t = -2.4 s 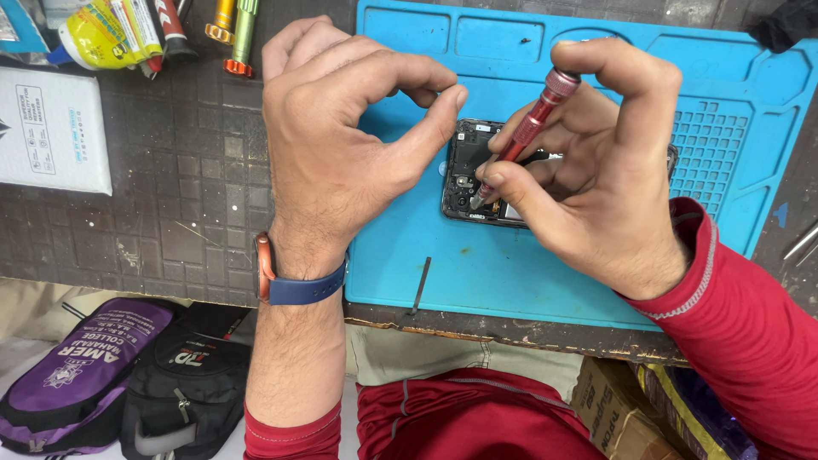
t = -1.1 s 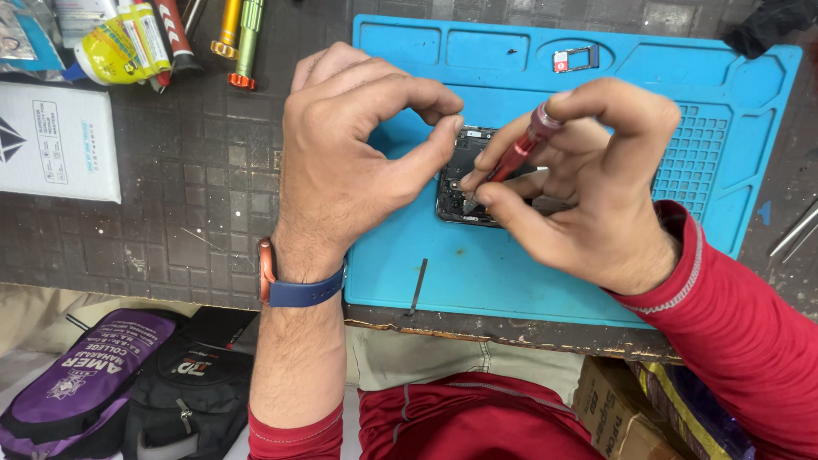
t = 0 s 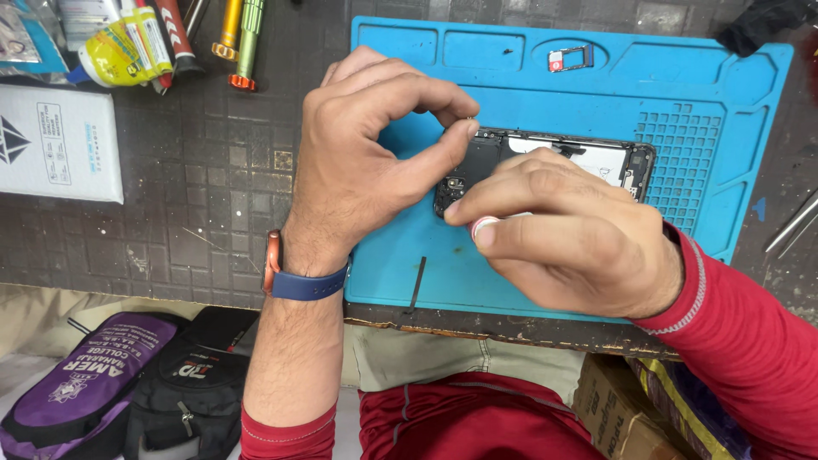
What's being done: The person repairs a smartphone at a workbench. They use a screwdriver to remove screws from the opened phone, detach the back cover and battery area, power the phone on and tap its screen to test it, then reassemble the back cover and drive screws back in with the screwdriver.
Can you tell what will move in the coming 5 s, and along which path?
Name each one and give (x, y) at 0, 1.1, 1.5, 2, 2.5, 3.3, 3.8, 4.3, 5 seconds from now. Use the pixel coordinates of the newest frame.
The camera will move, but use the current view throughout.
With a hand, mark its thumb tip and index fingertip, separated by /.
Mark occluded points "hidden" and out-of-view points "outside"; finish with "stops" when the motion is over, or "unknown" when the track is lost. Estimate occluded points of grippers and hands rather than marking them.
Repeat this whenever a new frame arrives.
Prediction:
red precision screwdriver: (481, 227) (518, 246) (511, 248) (485, 251) (705, 47) (679, 65) (678, 86) (489, 144) (462, 179)
left hand: (465, 127)/(461, 112) (507, 117)/(501, 98) (505, 106)/(499, 86) (494, 103)/(488, 83) (521, 130)/(513, 109) (518, 127)/(509, 115) (504, 141)/(515, 101) (364, 100)/(396, 79) (360, 99)/(391, 67)
right hand: (475, 233)/(494, 218) (497, 261)/(521, 257) (495, 260)/(524, 261) (491, 239)/(494, 260) (602, 95)/outside (582, 101)/outside (580, 106)/outside (451, 172)/(529, 96) (444, 199)/(476, 162)

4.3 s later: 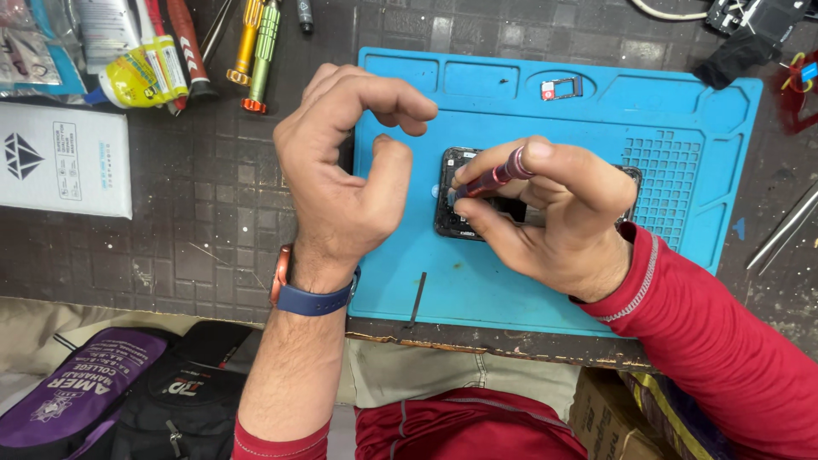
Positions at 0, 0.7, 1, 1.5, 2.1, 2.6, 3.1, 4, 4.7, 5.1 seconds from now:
red precision screwdriver: (495, 176) (470, 206) (476, 196) (469, 198) (471, 229) (498, 223) (507, 227) (483, 211) (574, 64) (524, 76)
left hand: (384, 136)/(414, 119) (381, 135)/(411, 110) (381, 134)/(408, 109) (380, 134)/(406, 113) (385, 118)/(414, 105) (409, 105)/(433, 91) (421, 98)/(442, 84) (416, 100)/(436, 86) stops
right hand: (459, 198)/(532, 142) (452, 222)/(486, 194) (450, 217)/(498, 181) (447, 219)/(478, 186) (448, 235)/(467, 229) (469, 228)/(503, 220) (477, 236)/(506, 227) (466, 238)/(497, 216) (563, 86)/(574, 61) (512, 83)/(528, 70)

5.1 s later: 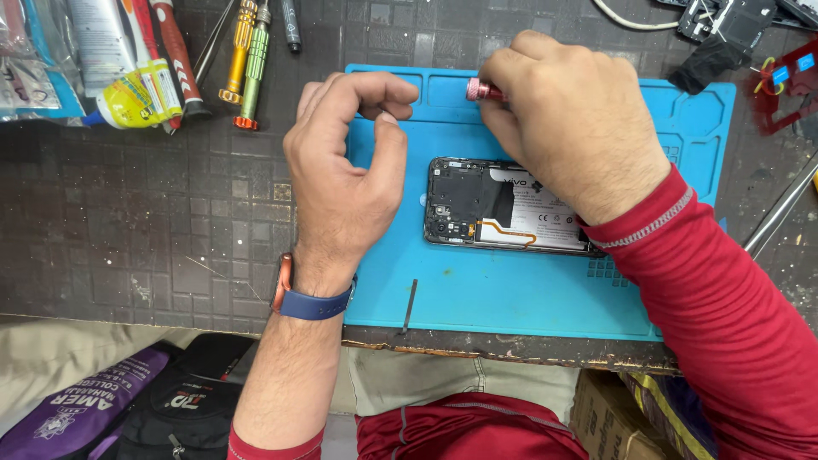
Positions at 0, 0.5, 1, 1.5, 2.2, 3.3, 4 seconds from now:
red precision screwdriver: (492, 91) (551, 171) (558, 171) (563, 193) (691, 119) (666, 120) (645, 115)
left hand: (387, 117)/(401, 104) (447, 149)/(466, 146) (465, 180)/(474, 171) (487, 173)/(484, 161) (495, 180)/(479, 182) (486, 152)/(487, 151) (488, 155)/(485, 150)
right hand: (482, 98)/(496, 85) (480, 169)/(488, 162) (479, 168)/(492, 161) (516, 157)/(521, 148) (663, 111)/(657, 113) (571, 127)/(728, 44) (573, 116)/(730, 54)

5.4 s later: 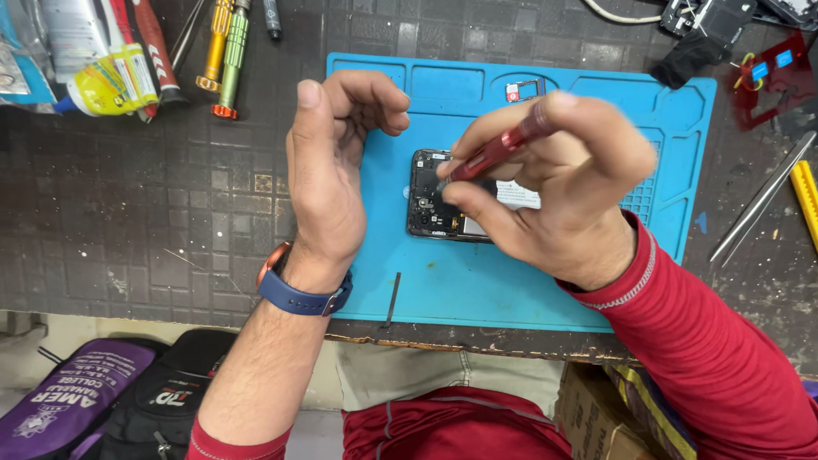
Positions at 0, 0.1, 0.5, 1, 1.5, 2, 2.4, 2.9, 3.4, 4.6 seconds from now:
red precision screwdriver: (496, 151) (478, 164) (462, 174) (458, 182) (457, 200) (452, 318) (484, 342) (452, 260) (440, 240) (440, 223)
left hand: (298, 89)/(396, 119) (294, 86)/(394, 117) (283, 91)/(384, 123) (279, 84)/(382, 118) (274, 82)/(379, 114) unknown
right hand: (446, 188)/(533, 104) (445, 200)/(515, 125) (438, 206)/(482, 135) (440, 210)/(469, 153) (435, 224)/(456, 188) (456, 287)/(439, 327) (483, 324)/(504, 353) (459, 262)/(474, 256) (439, 255)/(461, 233) (426, 236)/(455, 213)

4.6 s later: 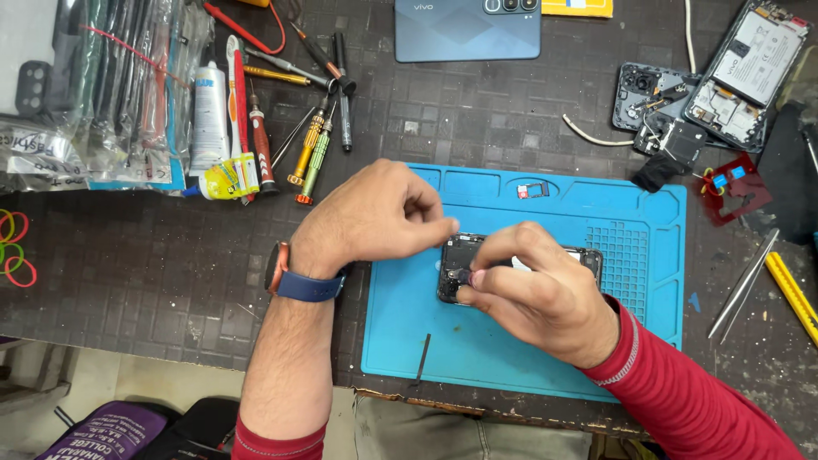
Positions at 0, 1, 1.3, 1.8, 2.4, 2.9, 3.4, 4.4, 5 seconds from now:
red precision screwdriver: (468, 277) (469, 269) (469, 268) (524, 231) (622, 167) (603, 142) stops
black smartphone with open back: (520, 275) (520, 275) (520, 275) (520, 275) (520, 275) (519, 274) (529, 276) (537, 198) (461, 166)
left hand: (449, 228)/(427, 229) (431, 280)/(418, 273) (435, 280)/(420, 273) (442, 280)/(422, 279) (443, 287)/(423, 279) (433, 302)/(424, 278) (445, 305)/(433, 278) (543, 204)/(547, 177) (483, 152)/(501, 144)
right hand: (457, 291)/(478, 271) (467, 279)/(479, 260) (467, 278)/(474, 258) (514, 254)/(555, 216) (602, 173)/(606, 131) (531, 320)/(527, 232) (540, 319)/(537, 237) (618, 220)/(520, 201) (591, 193)/(592, 166)

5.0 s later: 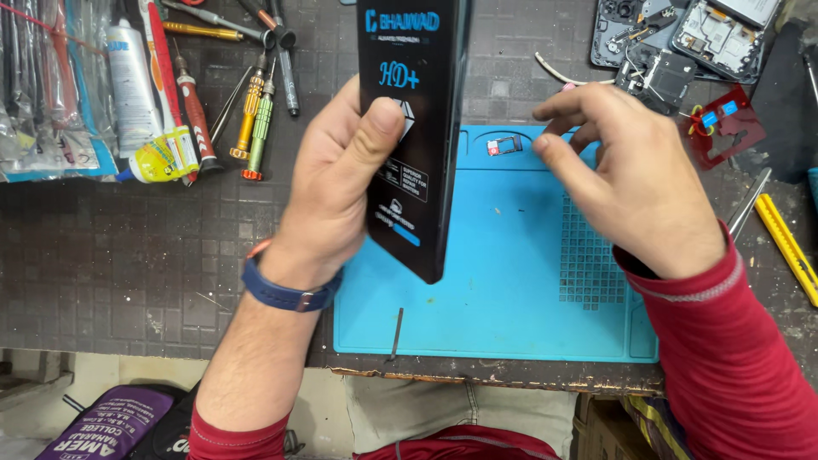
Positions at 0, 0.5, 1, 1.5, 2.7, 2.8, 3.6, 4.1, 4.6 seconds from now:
black smartphone with open back: (412, 125) (402, 237) (403, 259) (409, 245) (436, 211) (435, 208) (435, 218) stops
SIM tray with red and white card: (505, 144) (498, 144) (500, 145) (498, 141) (518, 217) (517, 218) (510, 223) (508, 230) hidden
left hand: (394, 109)/(425, 97) (423, 256)/(421, 220) (412, 287)/(430, 240) (422, 274)/(433, 229) (449, 238)/(449, 205) stops
right hand: (546, 148)/(548, 116) (507, 149)/(507, 131) (508, 144)/(516, 133) (504, 139)/(509, 130) (527, 188)/(518, 191) (519, 188)/(510, 191) (510, 200)/(499, 194) (503, 206)/(497, 197) (505, 217)/(511, 209)

